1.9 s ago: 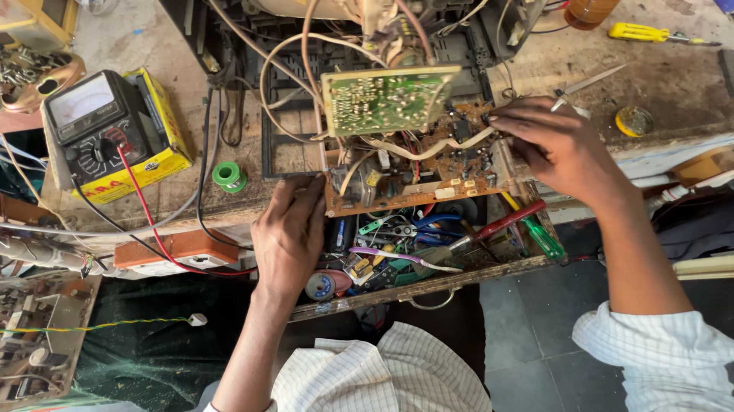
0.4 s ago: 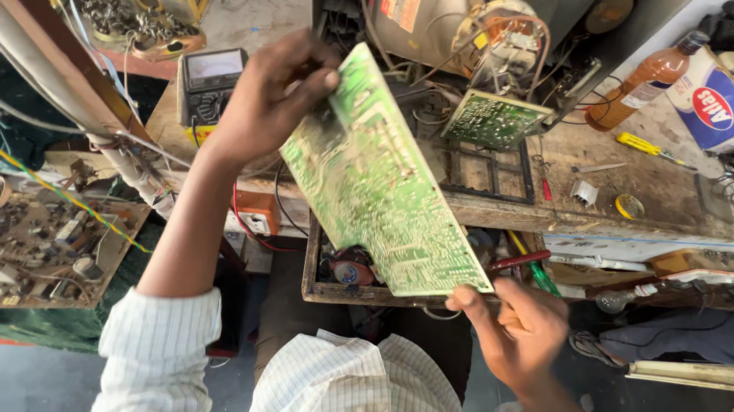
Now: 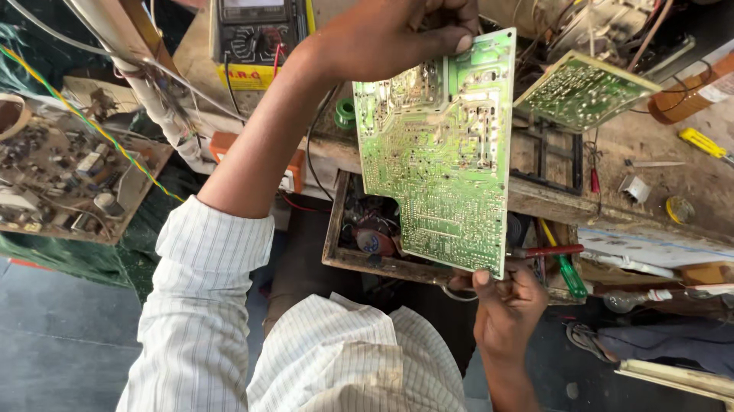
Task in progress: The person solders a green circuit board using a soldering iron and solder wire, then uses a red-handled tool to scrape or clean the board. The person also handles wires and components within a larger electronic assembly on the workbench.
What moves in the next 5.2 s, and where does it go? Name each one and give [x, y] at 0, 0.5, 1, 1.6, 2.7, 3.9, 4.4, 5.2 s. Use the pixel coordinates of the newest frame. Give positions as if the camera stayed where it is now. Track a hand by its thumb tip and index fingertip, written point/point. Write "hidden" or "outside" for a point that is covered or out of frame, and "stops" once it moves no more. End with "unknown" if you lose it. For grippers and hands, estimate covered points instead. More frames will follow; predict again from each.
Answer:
large green circuit board: [438, 149] [449, 114] [450, 113] [449, 114] [422, 114] stops
green solder wire spool: [345, 112] [345, 112] [335, 111] [323, 110] [384, 277] [323, 189] stops
black-handled soldering iron: hidden hidden hidden hidden hidden hidden [482, 231] [453, 220]
left hand: [470, 41]/[467, 36] [445, 15]/[429, 26] [345, 63]/[337, 58] [324, 118]/[319, 90] [405, 284]/[401, 268] [338, 182]/[332, 191] stops
right hand: [482, 269]/[483, 259] [482, 235]/[484, 219] [491, 237]/[491, 224] [484, 251]/[487, 232] [502, 291]/[495, 287] outside [508, 266]/[522, 247] [463, 248]/[482, 231]

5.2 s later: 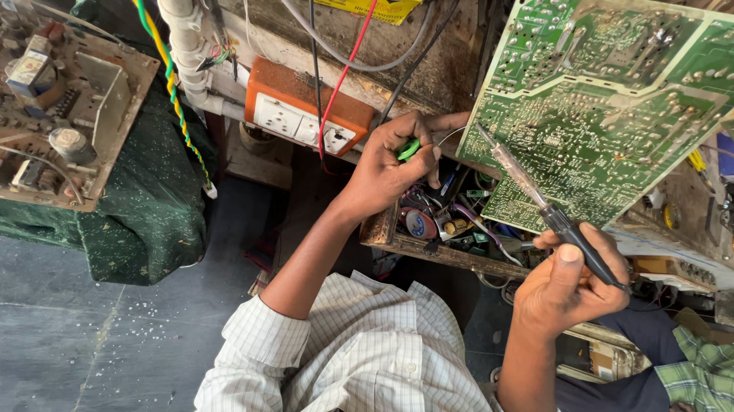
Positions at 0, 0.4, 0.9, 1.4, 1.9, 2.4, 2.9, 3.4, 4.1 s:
black-handled soldering iron: [553, 214] [553, 211] [541, 218] [539, 220] [539, 222] [536, 222] [547, 221] [545, 220] [573, 205]
right hand: [570, 247]/[583, 230] [573, 248]/[581, 227] [551, 256]/[571, 231] [547, 257]/[569, 231] [545, 258]/[572, 235] [545, 259]/[570, 236] [558, 256]/[576, 235] [555, 256]/[579, 234] [582, 236]/[602, 216]

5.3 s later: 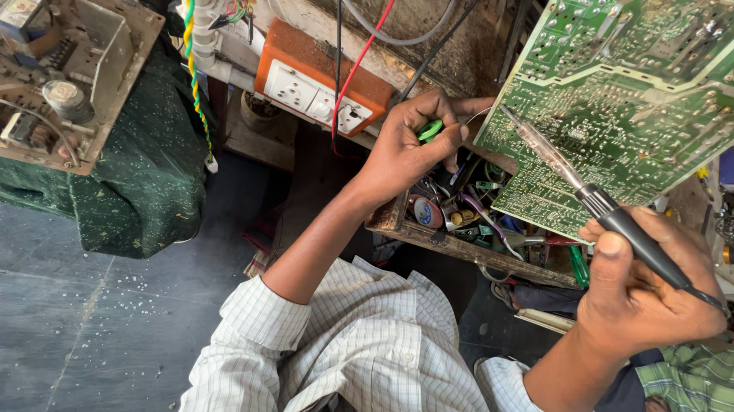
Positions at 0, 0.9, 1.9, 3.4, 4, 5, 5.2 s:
black-handled soldering iron: [599, 203] [574, 212] [565, 216] [523, 219] [516, 223] stops
right hand: [609, 235]/[622, 222] [588, 251]/[609, 226] [574, 249]/[596, 228] [514, 252]/[542, 244] [510, 249]/[510, 245] stops

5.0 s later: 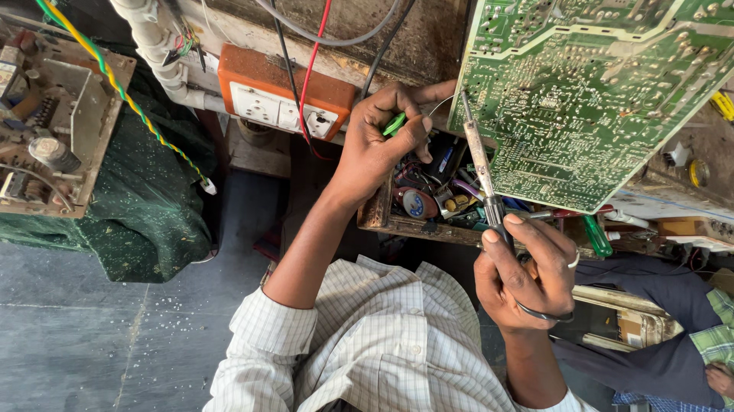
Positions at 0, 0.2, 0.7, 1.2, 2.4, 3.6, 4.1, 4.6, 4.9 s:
green solder wire spool: [395, 124] [394, 123] [396, 124] [392, 130] [401, 143] stops
black-handled soldering iron: [493, 209] [496, 212] [501, 212] [573, 228] [557, 206] [546, 214] [544, 213] [544, 213] [560, 219]
left hand: [423, 119]/[413, 127] [423, 120]/[412, 128] [423, 120]/[411, 128] [428, 128]/[420, 133] [442, 145]/[432, 149] [439, 142]/[430, 147] [440, 143]/[429, 145] [442, 143]/[432, 148] [443, 145]/[434, 149]
right hand: [496, 236]/[486, 233] [496, 237]/[487, 235] [500, 242]/[495, 239] [591, 267]/[617, 245] [571, 239]/[587, 219] [550, 251]/[583, 227] [549, 247]/[574, 226] [548, 245]/[571, 227] [571, 256]/[594, 230]

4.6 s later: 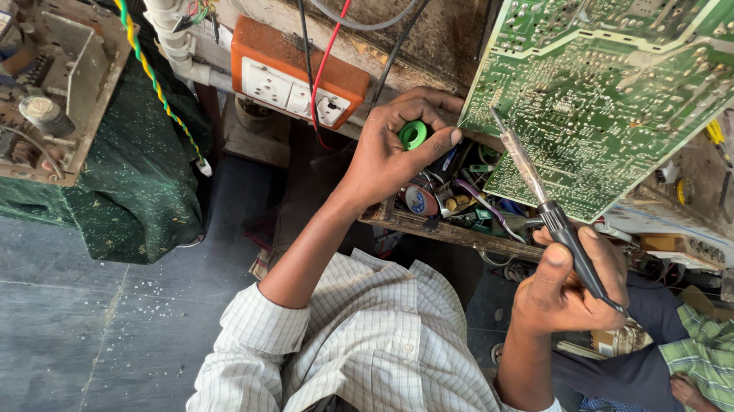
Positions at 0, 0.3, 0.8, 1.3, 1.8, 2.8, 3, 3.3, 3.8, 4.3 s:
green solder wire spool: [413, 135] [414, 135] [417, 143] [417, 141] [417, 141] [421, 140] [420, 140] [420, 139] [419, 139] [435, 134]
black-handled soldering iron: [553, 214] [567, 221] [581, 226] [567, 218] [555, 223] [550, 224] [551, 225] [551, 224] [559, 231] [583, 232]
left hand: [456, 138]/[444, 143] [456, 140]/[446, 144] [461, 151]/[446, 154] [459, 149]/[445, 152] [461, 147]/[449, 148] [463, 148]/[452, 147] [463, 147]/[452, 148] [462, 147]/[452, 148] [463, 145]/[452, 148] [481, 141]/[468, 136]
right hand: [555, 246]/[578, 229] [577, 257]/[600, 233] [595, 258]/[623, 246] [582, 251]/[602, 231] [565, 254]/[593, 236] [559, 255]/[585, 242] [559, 256]/[584, 242] [560, 255]/[589, 240] [569, 259]/[599, 243] [587, 266]/[619, 253]

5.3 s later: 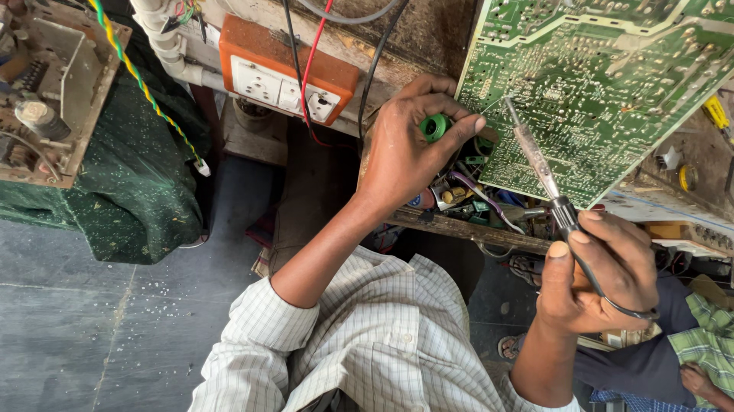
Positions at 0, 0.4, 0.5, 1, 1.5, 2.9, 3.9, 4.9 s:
green solder wire spool: [434, 127] [435, 128] [434, 127] [431, 128] [396, 140] [415, 138] stops
left hand: [480, 126]/[471, 120] [483, 125]/[473, 120] [481, 126]/[472, 121] [481, 124]/[473, 121] [441, 120]/[428, 131] [461, 125]/[446, 130] stops
right hand: [560, 242]/[577, 236] [560, 242]/[572, 236] [561, 241]/[573, 235] [562, 246]/[577, 239] [573, 251]/[599, 241] [581, 230]/[608, 207] [567, 234]/[601, 213] [572, 232]/[602, 209]

